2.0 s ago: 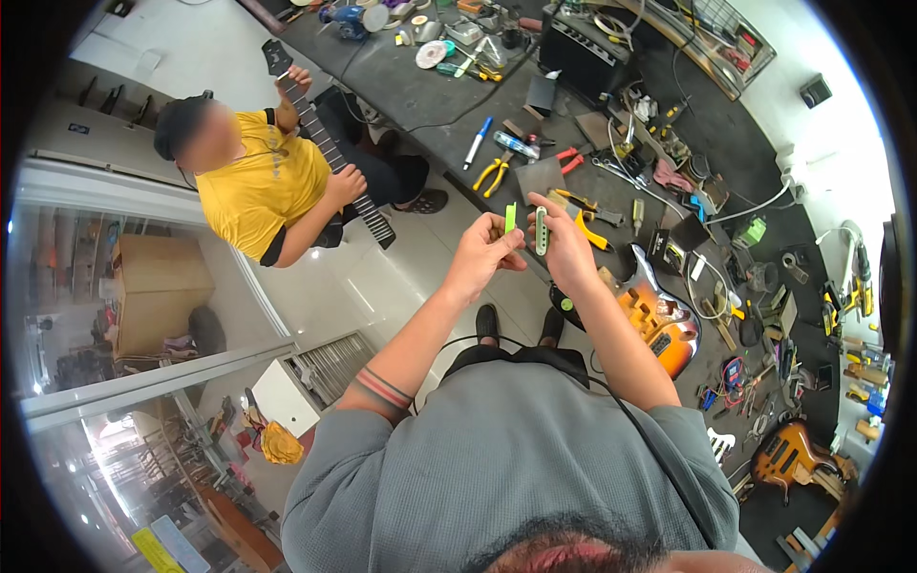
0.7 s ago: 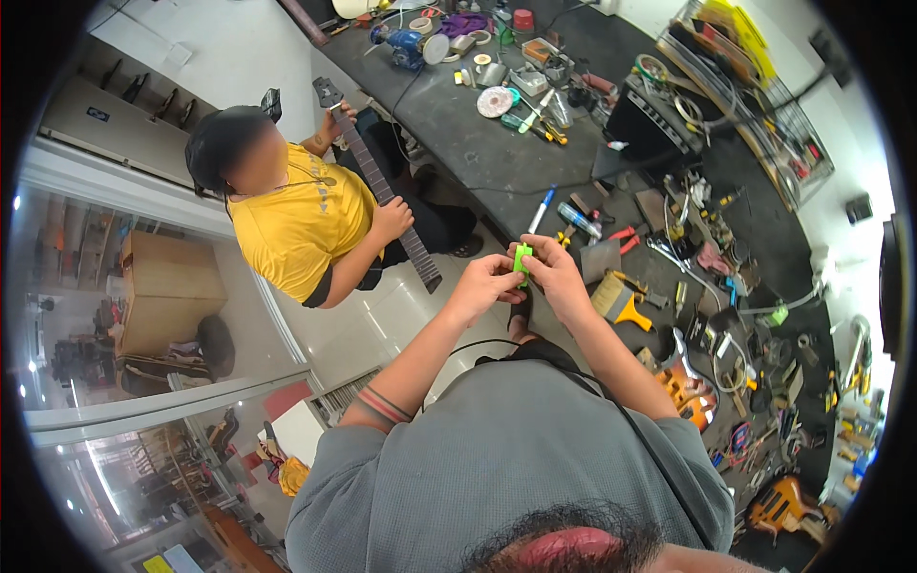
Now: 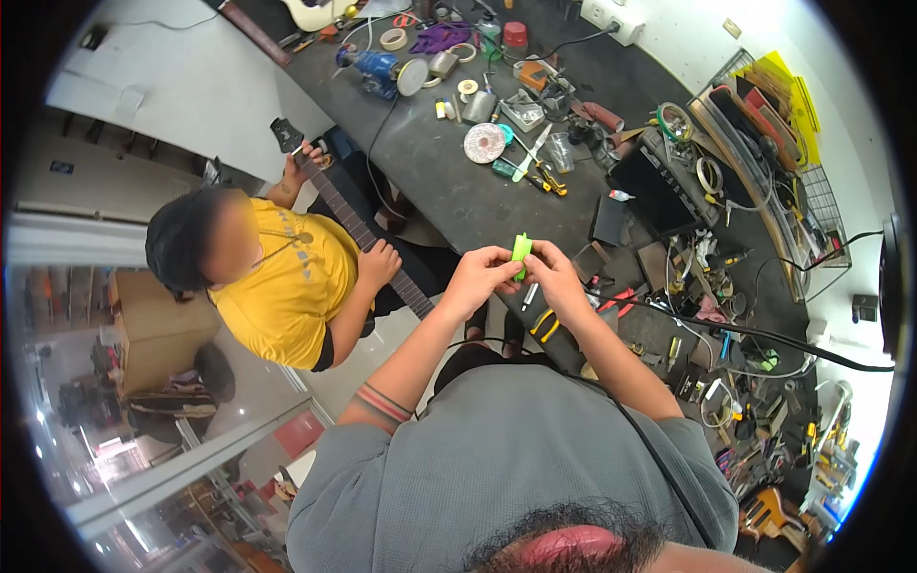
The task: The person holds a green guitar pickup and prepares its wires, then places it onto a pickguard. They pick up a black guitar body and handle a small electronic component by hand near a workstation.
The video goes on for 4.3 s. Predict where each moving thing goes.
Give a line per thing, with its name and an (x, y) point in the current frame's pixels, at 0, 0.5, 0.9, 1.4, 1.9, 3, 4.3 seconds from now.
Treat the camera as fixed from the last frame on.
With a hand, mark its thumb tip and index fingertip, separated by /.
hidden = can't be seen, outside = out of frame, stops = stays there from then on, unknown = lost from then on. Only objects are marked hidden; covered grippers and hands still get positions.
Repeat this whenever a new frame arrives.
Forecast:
green pickup cover: (519, 254) (525, 238) (529, 236) (525, 241) (521, 238) (543, 274) (608, 469)
green guitar pickup: (526, 252) (533, 240) (539, 238) (534, 242) (530, 242) (547, 281) (611, 473)
left hand: (519, 261)/(521, 262) (526, 244)/(527, 248) (529, 243)/(529, 247) (524, 248)/(525, 250) (520, 248)/(521, 250) (538, 289)/(536, 288) (600, 482)/(595, 473)
right hand: (527, 255)/(520, 246) (534, 240)/(529, 233) (539, 240)/(535, 233) (534, 243)/(531, 237) (531, 243)/(528, 236) (547, 285)/(548, 272) (610, 480)/(613, 463)

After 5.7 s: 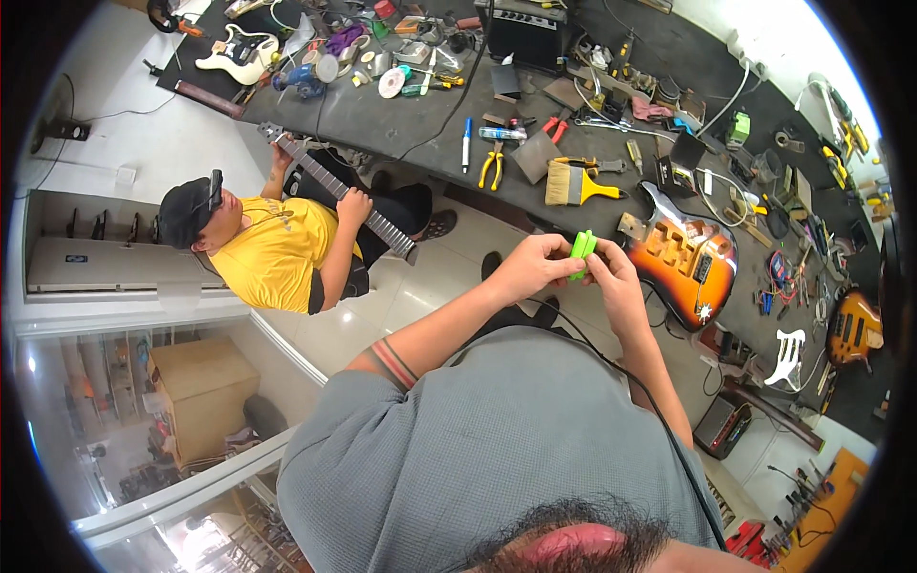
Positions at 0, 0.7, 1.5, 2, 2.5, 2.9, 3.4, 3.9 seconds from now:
green pickup cover: (577, 251) (588, 253) (588, 254) (625, 264) (673, 277) (685, 357) (653, 457) (570, 531)
green guitar pickup: (587, 251) (600, 255) (596, 256) (629, 269) (667, 330) (663, 397) (632, 476) hidden
left hand: (582, 260)/(577, 263) (592, 266)/(586, 267) (591, 272)/(586, 272) (622, 282)/(618, 281) (665, 293)/(660, 291) (675, 363)/(676, 361) (652, 463)/(646, 455) (565, 531)/(566, 529)
right hand: (589, 256)/(582, 242) (599, 261)/(592, 249) (596, 264)/(591, 250) (633, 277)/(629, 261) (675, 335)/(674, 323) (661, 401)/(653, 385) (628, 481)/(632, 465) (546, 530)/(549, 514)

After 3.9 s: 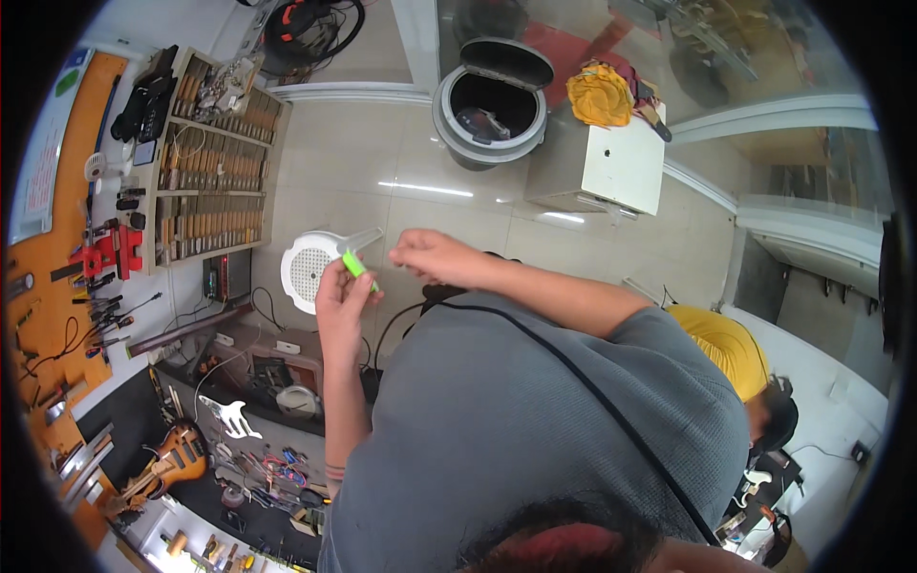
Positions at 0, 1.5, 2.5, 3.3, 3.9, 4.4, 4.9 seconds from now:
green pickup cover: (355, 266) (339, 458) (364, 483) (309, 469) (311, 473) (306, 468) (291, 453)
green guitar pickup: hidden (318, 432) hidden hidden hidden (217, 393) (222, 391)
white pickguard with green knobs: (231, 418) (231, 418) (235, 413) (239, 434) (219, 441) (229, 414) (229, 412)
left hand: (365, 273)/(360, 257) (338, 457)/(331, 457) (352, 487)/(368, 488) (298, 471)/(315, 473) (300, 475)/(316, 477) (296, 471)/(307, 472) (280, 455)/(294, 458)
right hand: (388, 254)/(396, 265) (320, 445)/(324, 439) (227, 381)/(229, 390) (239, 404)/(251, 430) (216, 437)/(221, 432) (222, 404)/(225, 402) (230, 402)/(231, 400)

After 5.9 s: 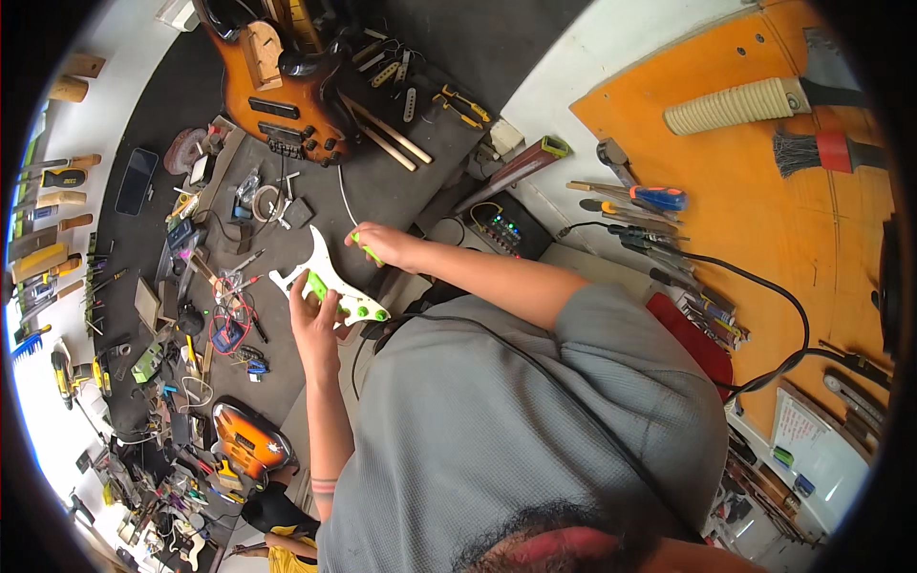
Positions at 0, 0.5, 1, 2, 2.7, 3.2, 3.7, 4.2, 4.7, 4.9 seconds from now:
green pickup cover: (321, 289) (322, 302) (299, 409) (275, 394) (258, 398) stops
green guitar pickup: (368, 249) (371, 255) (295, 343) (285, 363) (273, 359) (288, 362) (289, 375) (267, 348) (266, 316) (262, 334)
small metal selector switch: (255, 377) (255, 377) (255, 377) (255, 377) (259, 380) (240, 375) stops
left hand: (331, 292)/(312, 272) (341, 308)/(311, 287) (313, 402)/(288, 402) (292, 393)/(265, 384) (272, 377)/(262, 365) (253, 379)/(245, 370) (265, 368)/(265, 363) (265, 358)/(264, 356) stops
right hand: (355, 239)/(346, 244) (355, 256)/(351, 248) (291, 355)/(290, 341) (285, 367)/(275, 355) (270, 380)/(268, 362) (287, 379)/(277, 363) (293, 375)/(278, 371) (266, 352)/(260, 345) (262, 329)/(265, 322) (256, 337)/(250, 331)

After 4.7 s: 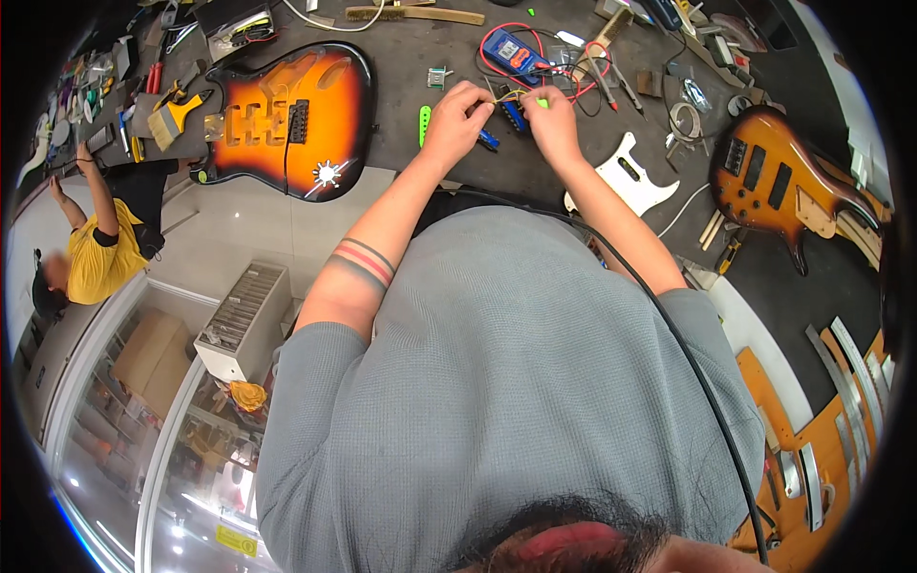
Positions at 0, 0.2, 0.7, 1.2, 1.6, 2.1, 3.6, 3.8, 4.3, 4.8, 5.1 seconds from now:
green guitar pickup: (543, 102) (530, 108) (538, 112) (548, 120) (555, 120) (551, 131) (529, 102) (527, 112) (527, 123) stops
blue pickups with wires: (502, 122) (497, 123) (501, 123) (516, 124) (524, 125) (525, 130) (497, 118) (493, 121) (491, 129) (482, 123) (488, 122)
left hand: (487, 106)/(487, 101) (489, 110)/(488, 105) (504, 104)/(506, 101) (522, 110)/(520, 106) (526, 114)/(522, 112) (525, 123)/(521, 119) (178, 85)/(174, 78) (182, 60)/(183, 54) (184, 41)/(185, 37) (179, 37)/(180, 35) outside
right hand: (521, 97)/(525, 96) (519, 98)/(523, 86) (525, 107)/(529, 90) (534, 118)/(539, 109) (535, 120)/(543, 116) (538, 131)/(544, 125) (510, 87)/(507, 93) (509, 98)/(509, 103) (509, 112)/(515, 114) (499, 105)/(505, 108) (505, 111)/(512, 112)

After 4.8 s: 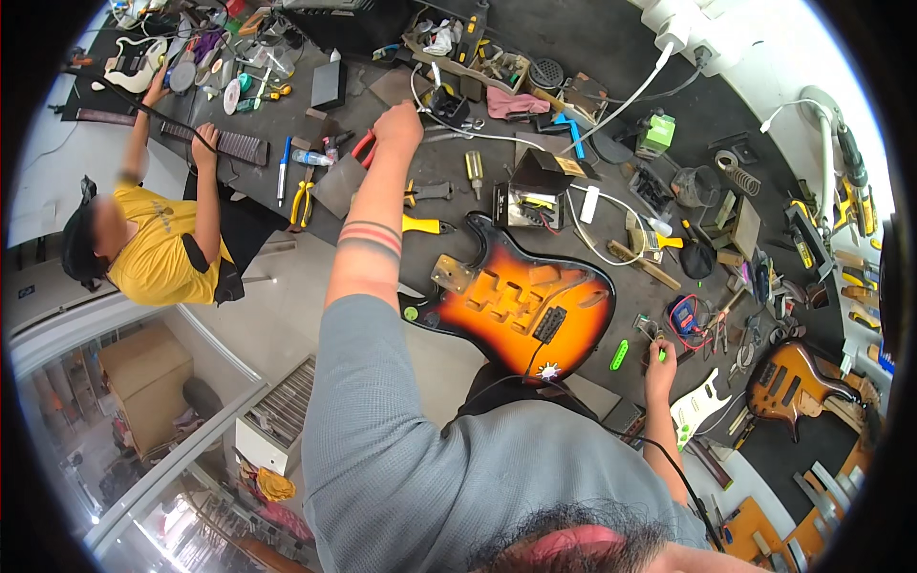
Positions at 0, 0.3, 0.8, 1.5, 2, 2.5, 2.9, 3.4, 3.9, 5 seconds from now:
green guitar pickup: (662, 355) (663, 356) (666, 360) (664, 343) (661, 342) (660, 340) (658, 340) (659, 339) (676, 322) (667, 351)
blue pickups with wires: (648, 357) (649, 356) (650, 360) (644, 350) (641, 354) (641, 354) (640, 354) (640, 353) (650, 335) (644, 347)
small metal wire cutters: hidden (432, 31) (411, 21) (631, 328) (651, 332) (650, 333) (644, 330) (604, 347) (356, 532) (648, 295)
left hand: (405, 113)/(403, 111) (425, 32)/(422, 28) (413, 32)/(405, 33) (623, 332)/(636, 315) (637, 336)/(655, 327) (639, 329)/(649, 327) (636, 331)/(639, 327) (613, 360)/(594, 360) (351, 516)/(350, 517) (640, 301)/(652, 294)
right hand: (655, 342)/(656, 344) (656, 346)/(658, 347) (659, 350)/(659, 351) (654, 334)/(650, 333) (654, 334)/(647, 332) (654, 333)/(649, 330) (652, 335)/(647, 328) (651, 334)/(645, 325) (661, 320)/(658, 313) (661, 349)/(666, 342)

